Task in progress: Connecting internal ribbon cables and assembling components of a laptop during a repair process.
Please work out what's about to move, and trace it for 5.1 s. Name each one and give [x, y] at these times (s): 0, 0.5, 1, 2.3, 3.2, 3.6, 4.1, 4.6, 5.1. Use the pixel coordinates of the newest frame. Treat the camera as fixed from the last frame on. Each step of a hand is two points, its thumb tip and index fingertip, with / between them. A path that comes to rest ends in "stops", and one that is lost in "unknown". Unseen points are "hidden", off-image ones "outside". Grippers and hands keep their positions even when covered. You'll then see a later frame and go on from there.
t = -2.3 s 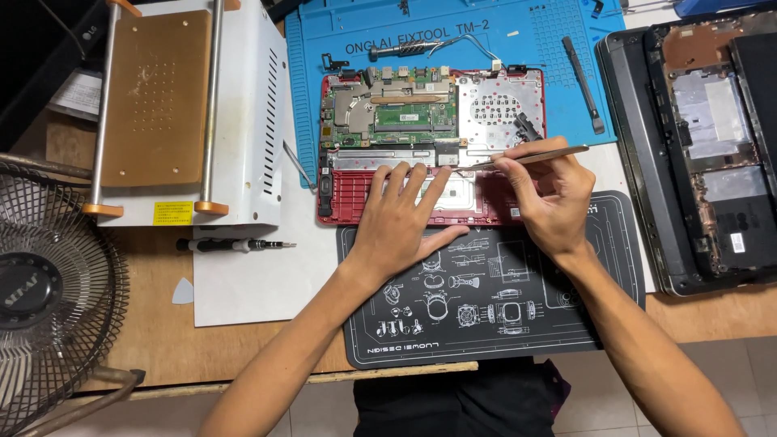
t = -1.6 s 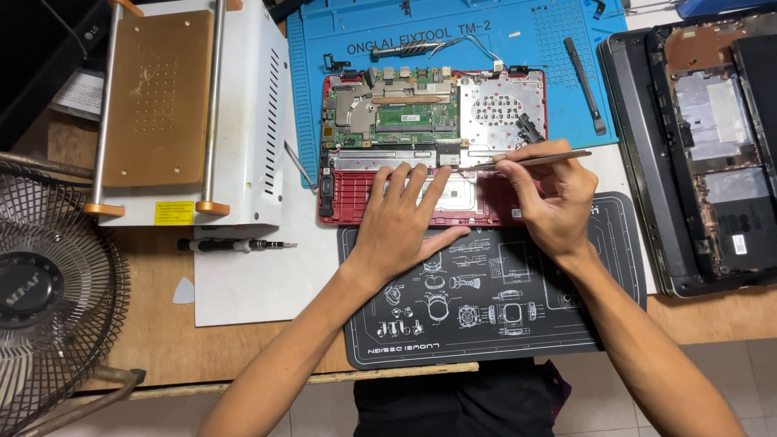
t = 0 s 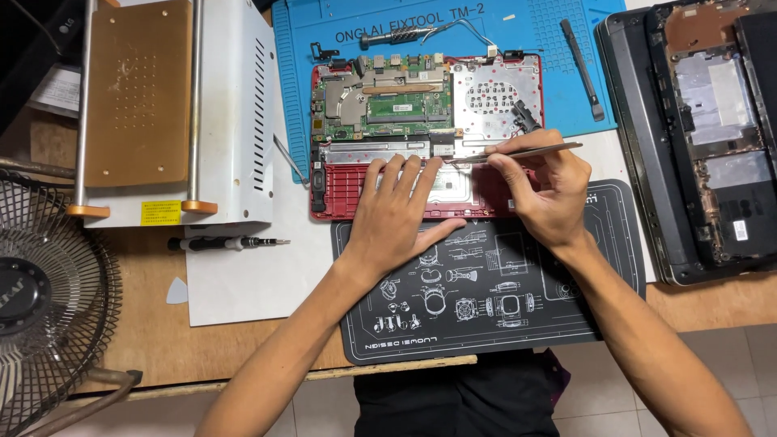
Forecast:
metal tweezers: [516, 153] [513, 159] [508, 174] [512, 165] [500, 178] [503, 177] [551, 174] [554, 119] [533, 137]
left hand: [460, 218]/[437, 162] [462, 220]/[437, 162] [462, 220]/[438, 163] [462, 219]/[438, 162] [459, 218]/[441, 163] [460, 219]/[442, 161] [462, 219]/[442, 161] [462, 220]/[448, 163] [471, 221]/[459, 165]
right hand: [499, 155]/[503, 149] [491, 158]/[498, 157] [483, 170]/[485, 172] [484, 161]/[492, 162] [476, 174]/[478, 177] [480, 173]/[482, 174] [524, 170]/[529, 166] [545, 118]/[547, 128] [529, 132]/[533, 135]

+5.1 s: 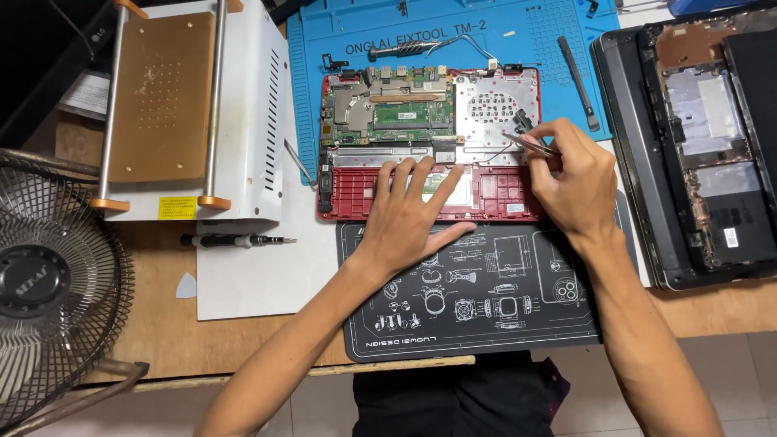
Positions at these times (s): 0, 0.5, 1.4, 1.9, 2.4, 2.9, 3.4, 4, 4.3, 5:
metal tweezers: [532, 144] [534, 143] [529, 149] [528, 149] [534, 147] [533, 144] [525, 134] [536, 147] [537, 155] [544, 188]
black laptop speaker with wire: [526, 125] [523, 125] [523, 123] [523, 124] [528, 133] [535, 125] [531, 111] [535, 122] [537, 128] [539, 162]
left hand: [472, 223]/[461, 169] [503, 218]/[467, 171] [497, 220]/[468, 178] [492, 219]/[469, 175] stops
right hand: [529, 140]/[532, 143] [533, 138]/[535, 142] [525, 139]/[529, 145] [524, 140]/[529, 146] [518, 143]/[538, 123] [535, 135]/[541, 116] [527, 124]/[532, 105] [535, 134]/[539, 116] [538, 138]/[542, 120] [538, 170]/[550, 151]

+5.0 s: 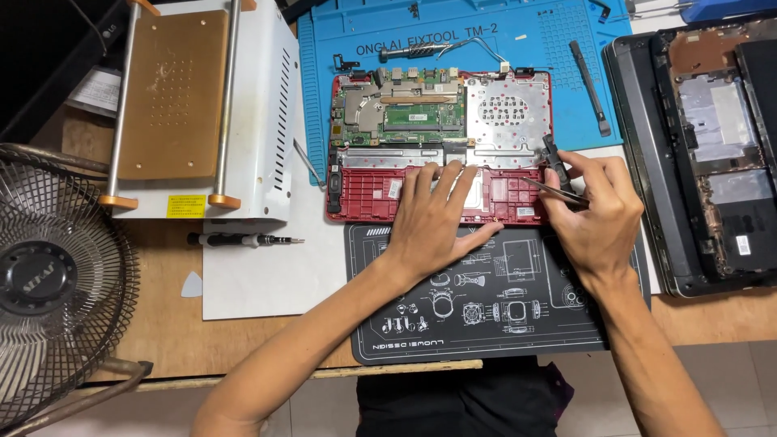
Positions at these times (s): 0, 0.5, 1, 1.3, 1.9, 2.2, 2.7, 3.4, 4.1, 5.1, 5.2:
left hand: [501, 226]/[474, 168] [501, 226]/[478, 167] [507, 226]/[479, 167] [508, 227]/[481, 166] [507, 228]/[488, 166] [509, 226]/[492, 166] [508, 224]/[497, 170] [509, 223]/[491, 165] [509, 224]/[497, 170] [526, 226]/[519, 181] [528, 226]/[519, 181]

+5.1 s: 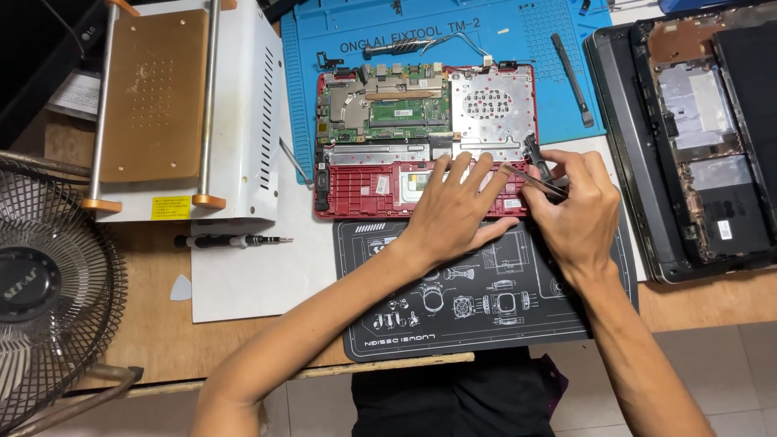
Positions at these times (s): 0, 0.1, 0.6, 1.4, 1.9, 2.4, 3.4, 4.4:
metal tweezers: [535, 181] [536, 181] [541, 177] [549, 166] [546, 165] [537, 159] [561, 155] [554, 163]
left hand: [513, 219]/[505, 174] [515, 219]/[504, 175] [515, 221]/[508, 171] [516, 218]/[511, 169] [517, 219]/[514, 170] [518, 220]/[512, 170] [518, 220]/[522, 163] [519, 222]/[521, 160]

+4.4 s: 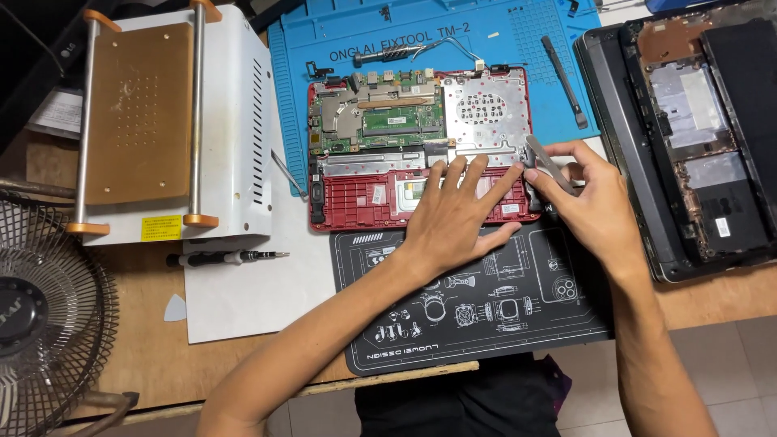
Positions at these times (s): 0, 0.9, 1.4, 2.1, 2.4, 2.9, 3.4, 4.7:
metal tweezers: [550, 165] [553, 175] [556, 177] stops
right hand: [529, 174]/[538, 158] [532, 180]/[540, 166] [537, 183]/[542, 170] [542, 182]/[542, 169] [543, 182]/[541, 168] [542, 183]/[539, 171] stops

